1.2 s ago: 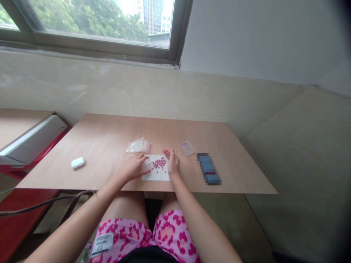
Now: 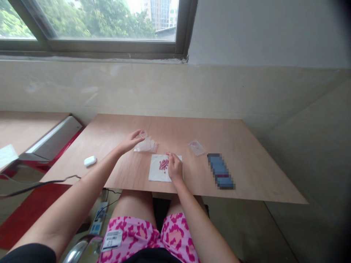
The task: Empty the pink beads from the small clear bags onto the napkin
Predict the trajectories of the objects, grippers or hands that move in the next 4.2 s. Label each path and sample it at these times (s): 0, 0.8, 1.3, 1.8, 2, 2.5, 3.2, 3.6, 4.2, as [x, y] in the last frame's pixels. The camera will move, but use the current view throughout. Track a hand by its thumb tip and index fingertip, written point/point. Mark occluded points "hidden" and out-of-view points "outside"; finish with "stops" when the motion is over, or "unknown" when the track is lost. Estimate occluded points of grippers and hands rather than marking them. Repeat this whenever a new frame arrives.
small clear plastic bag: [197, 148] [193, 145] [195, 149] [169, 192] [164, 182] [165, 183] [165, 192] [165, 193] [161, 192]
left hand: [145, 138]/[145, 132] [149, 157]/[146, 145] [167, 192]/[170, 189] [162, 186]/[163, 185] [157, 182]/[158, 182] [154, 176]/[154, 178] [166, 190]/[163, 201] [167, 192]/[164, 200] [167, 193]/[161, 201]
right hand: [172, 155]/[166, 155] [190, 146]/[191, 141] [195, 146]/[195, 147] [163, 187]/[162, 179] [168, 181]/[170, 180] [173, 187]/[174, 189] [163, 195]/[163, 201] [165, 192]/[167, 193] [158, 203]/[162, 198]

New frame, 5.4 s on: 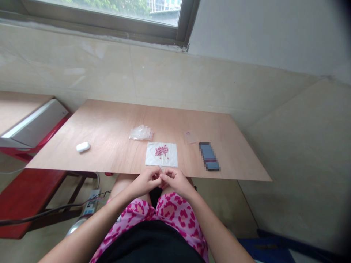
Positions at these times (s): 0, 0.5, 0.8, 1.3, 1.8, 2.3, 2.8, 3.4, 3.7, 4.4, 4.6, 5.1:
small clear plastic bag: [162, 174] [162, 174] [161, 175] [163, 170] [159, 177] [161, 176] [160, 171] [157, 176] [150, 156] [155, 150] [156, 149] [153, 133]
left hand: [165, 177]/[162, 182] [161, 175]/[158, 181] [158, 174]/[155, 178] [163, 174]/[162, 176] [163, 183]/[166, 170] [154, 181]/[165, 165] [147, 168]/[158, 157] [162, 185]/[165, 170] [155, 164]/[155, 153] [156, 157]/[156, 151] [156, 157]/[156, 151] [159, 140]/[159, 131]
right hand: [160, 174]/[162, 180] [160, 175]/[163, 180] [161, 174]/[165, 177] [164, 174]/[160, 175] [163, 176]/[161, 183] [162, 180]/[160, 174] [164, 176]/[162, 166] [159, 177]/[160, 180] [172, 148]/[166, 148] [168, 141]/[162, 139] stops

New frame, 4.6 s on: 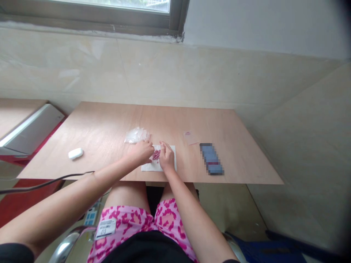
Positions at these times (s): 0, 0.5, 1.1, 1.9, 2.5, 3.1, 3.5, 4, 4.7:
small clear plastic bag: [152, 153] [146, 137] [149, 144] [132, 129] [139, 134] hidden hidden hidden hidden
small clear plastic bag: [190, 137] [190, 137] [190, 137] [190, 137] [190, 137] [190, 137] [188, 135] [186, 135] [160, 176]
left hand: [152, 162]/[153, 154] [154, 144]/[154, 134] [150, 154]/[151, 147] [138, 131]/[138, 122] [142, 137]/[139, 124] [137, 135]/[132, 123] [142, 165]/[145, 161] [160, 224]/[167, 221] [156, 179]/[154, 184]
right hand: [164, 144]/[158, 142] [163, 145]/[157, 143] [163, 145]/[157, 144] [168, 142]/[163, 140] [160, 144]/[159, 145] [187, 142]/[188, 140] [189, 142]/[187, 142] [188, 142]/[184, 140] [162, 173]/[165, 164]

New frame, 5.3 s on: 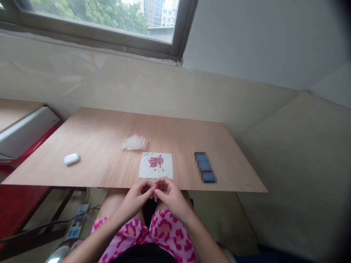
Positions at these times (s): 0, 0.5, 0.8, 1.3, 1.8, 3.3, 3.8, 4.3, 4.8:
left hand: [157, 188]/[156, 193] [156, 186]/[155, 193] [156, 188]/[155, 191] [159, 190]/[158, 193] [155, 188]/[156, 194] [155, 193]/[151, 205] [149, 190]/[143, 197] [155, 190]/[152, 199] [151, 202]/[158, 187]
right hand: [154, 189]/[155, 185] [156, 189]/[154, 194] [155, 191]/[153, 197] [155, 192]/[154, 198] [155, 189]/[152, 198] [153, 194]/[158, 196] [157, 193]/[161, 195] [158, 192]/[151, 193] [155, 201]/[151, 196]

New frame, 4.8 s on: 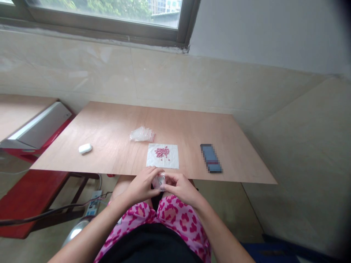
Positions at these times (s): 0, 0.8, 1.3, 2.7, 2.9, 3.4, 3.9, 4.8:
small clear plastic bag: [159, 181] [161, 171] [161, 177] [156, 150] [156, 150] [154, 146] [148, 142] [143, 132]
left hand: [159, 188]/[165, 175] [149, 172]/[154, 159] [164, 188]/[167, 167] [155, 157]/[156, 148] [154, 158]/[155, 147] [153, 155]/[154, 147] [152, 148]/[153, 141] [145, 137]/[140, 124]
right hand: [161, 187]/[158, 182] [166, 178]/[164, 166] [162, 182]/[161, 174] [167, 144]/[162, 143] [169, 144]/[163, 142] [168, 135]/[167, 135] [163, 142]/[160, 141] [180, 149]/[177, 148]

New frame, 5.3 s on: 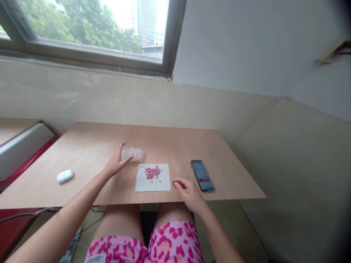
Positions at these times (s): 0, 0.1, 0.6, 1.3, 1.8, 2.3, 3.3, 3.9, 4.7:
left hand: [131, 155]/[125, 142] [130, 157]/[124, 145] [148, 226]/[152, 227] [156, 211]/[158, 210] [160, 222]/[162, 204] [155, 220]/[164, 216] [153, 255]/[173, 219] [168, 259]/[173, 219] [160, 214]/[161, 226]
right hand: [177, 185]/[171, 184] [178, 191]/[170, 190] [167, 212]/[168, 216] [159, 212]/[159, 216] [162, 207]/[144, 197] [165, 207]/[139, 208] [144, 223]/[149, 230] [151, 207]/[145, 225] [136, 250]/[131, 217]

